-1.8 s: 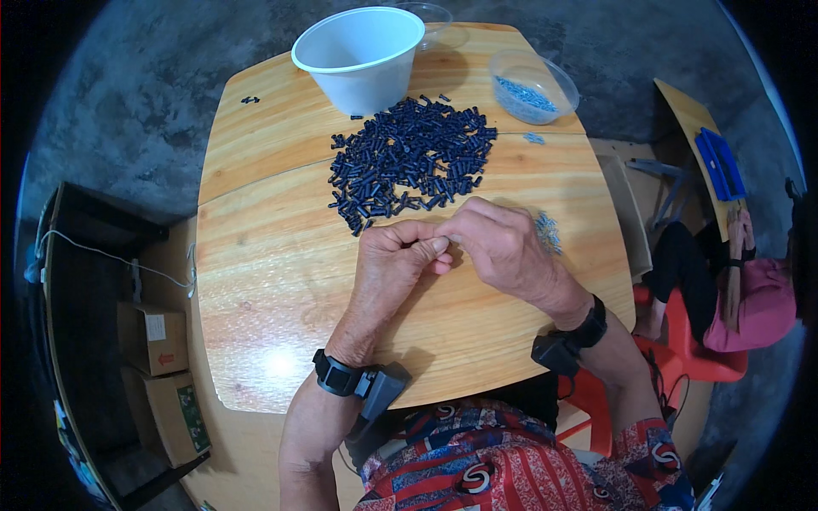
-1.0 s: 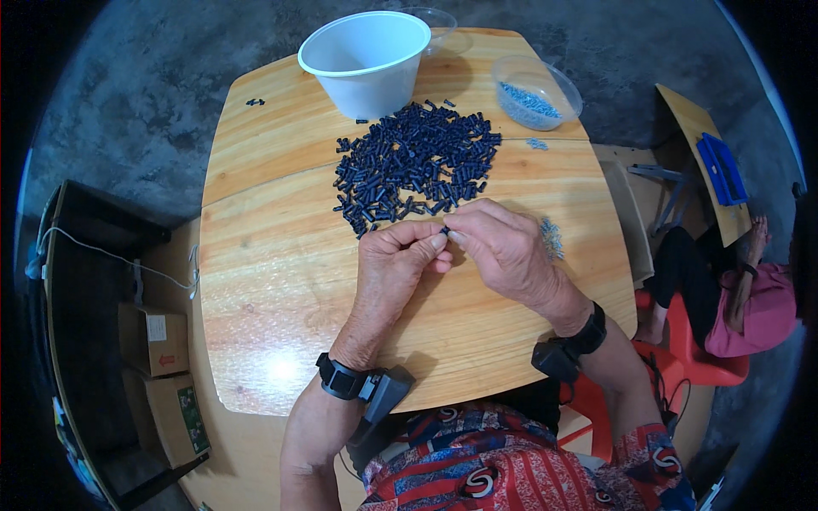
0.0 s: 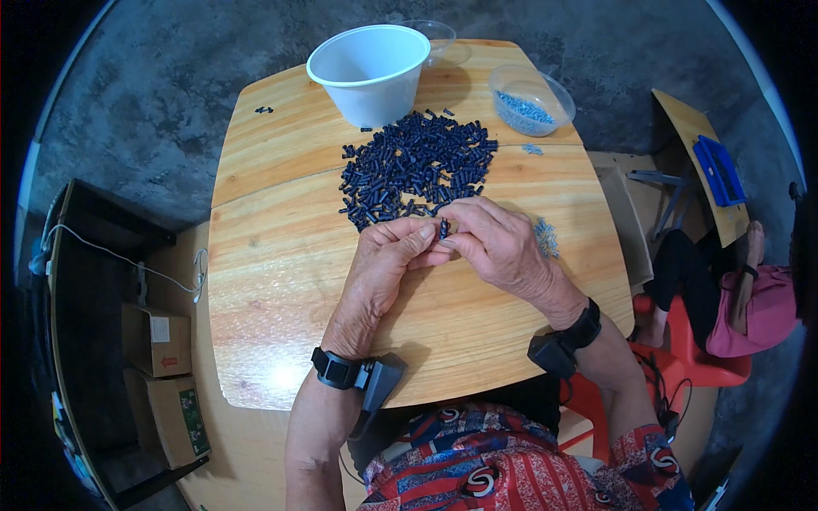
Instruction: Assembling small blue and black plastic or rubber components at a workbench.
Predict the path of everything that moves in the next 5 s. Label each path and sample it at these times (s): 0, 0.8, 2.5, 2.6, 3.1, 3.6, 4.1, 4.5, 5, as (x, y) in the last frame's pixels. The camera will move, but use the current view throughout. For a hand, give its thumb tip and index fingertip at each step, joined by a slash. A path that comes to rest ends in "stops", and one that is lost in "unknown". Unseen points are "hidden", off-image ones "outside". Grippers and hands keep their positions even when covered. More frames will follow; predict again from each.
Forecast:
right hand: (452, 238)/(454, 215) (449, 242)/(454, 215) (459, 225)/(455, 218) (459, 226)/(455, 218) (456, 226)/(454, 219) (454, 226)/(452, 222) (457, 221)/(454, 221) (453, 253)/(461, 231) (453, 252)/(467, 234)

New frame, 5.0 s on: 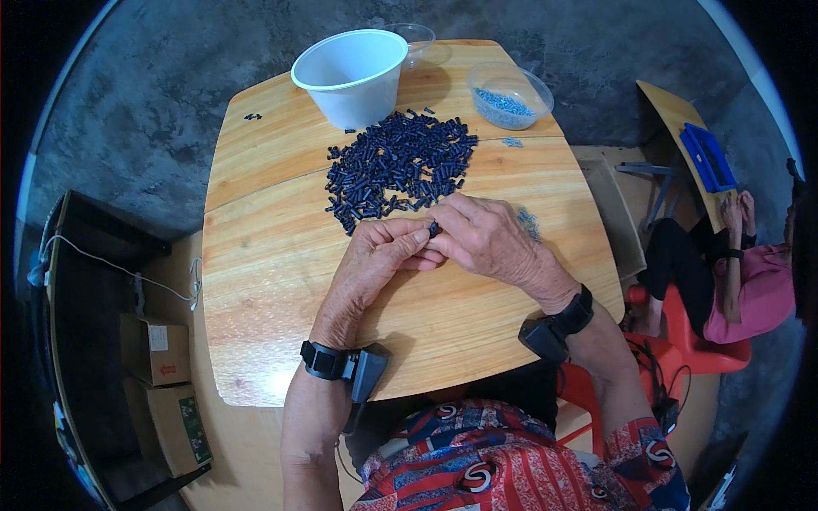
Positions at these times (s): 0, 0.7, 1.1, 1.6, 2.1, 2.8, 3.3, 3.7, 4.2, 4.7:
small black plastic connector: (433, 230) (428, 234) (437, 243) (441, 245) (443, 245) (446, 246) hidden hidden hidden hidden
left hand: (426, 230)/(440, 233) (432, 237)/(437, 253) (435, 244)/(443, 258) (436, 249)/(442, 264) (430, 260)/(436, 275) (442, 249)/(447, 262) (372, 201)/(378, 197) (352, 208)/(352, 194) (375, 218)/(375, 202) (371, 216)/(375, 203)
right hand: (436, 245)/(448, 226) (436, 249)/(451, 238) (442, 255)/(461, 246) (450, 255)/(465, 252) (439, 273)/(458, 259) (451, 258)/(458, 243) (633, 189)/(627, 181) (620, 192)/(609, 183) (461, 191)/(453, 182) (453, 199)/(443, 193)

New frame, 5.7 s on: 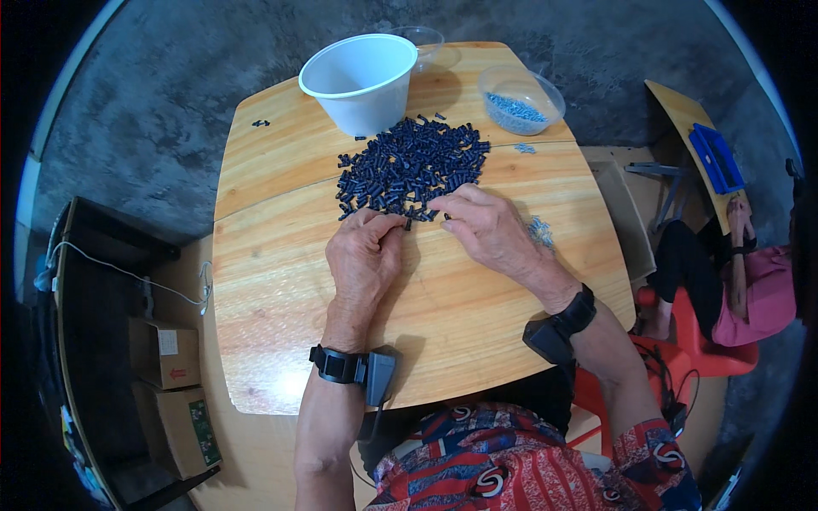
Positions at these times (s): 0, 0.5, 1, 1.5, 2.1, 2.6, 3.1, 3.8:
small black plastic connector: hidden hidden hidden hidden hidden hidden (426, 235) (447, 261)
left hand: (395, 231)/(398, 219) (376, 214)/(379, 204) (364, 213)/(365, 208) (387, 235)/(383, 233) (426, 215)/(423, 207) (444, 213)/(440, 212) (418, 240)/(419, 233) (444, 268)/(451, 257)
right hand: (450, 221)/(441, 206) (447, 225)/(435, 216) (449, 210)/(449, 210) (446, 211)/(449, 213) (464, 199)/(454, 183) (477, 183)/(470, 166) (541, 179)/(537, 179) (517, 205)/(517, 203)

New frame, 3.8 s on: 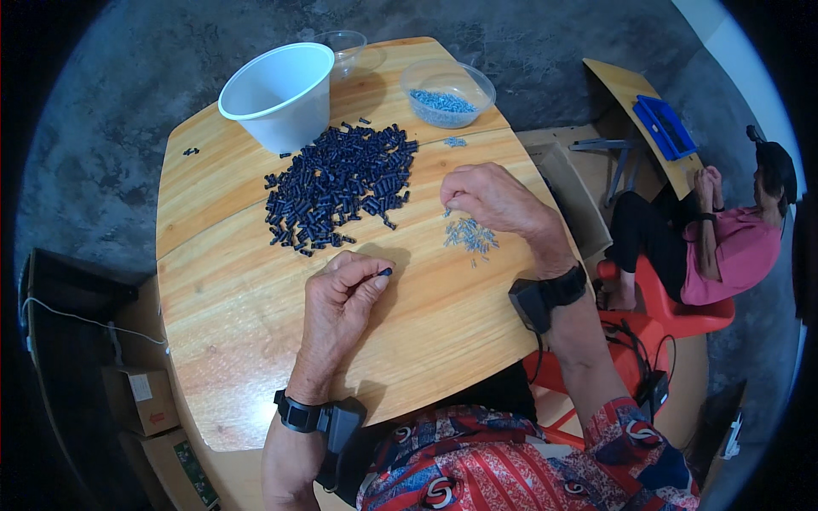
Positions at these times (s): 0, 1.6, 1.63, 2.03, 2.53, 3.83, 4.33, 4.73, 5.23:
small black plastic connector: (385, 272) (373, 259) (374, 258) (377, 258) (380, 262) (365, 255) (369, 261) (374, 262) (379, 263)
tiny light blue pin: (447, 212) (387, 242) (388, 241) (385, 246) (384, 252) (371, 259) (375, 259) (375, 252) hidden
left hand: (383, 279)/(388, 267) (373, 267)/(377, 254) (373, 266)/(377, 253) (376, 266)/(380, 253) (379, 269)/(382, 254) (359, 260)/(361, 248) (367, 268)/(368, 258) (371, 269)/(373, 256) (374, 268)/(377, 257)
right hand: (453, 202)/(454, 200) (393, 240)/(384, 239) (393, 239)/(385, 238) (389, 240)/(390, 237) (386, 246)/(385, 241) (379, 258)/(378, 257) (381, 257)/(381, 253) stops

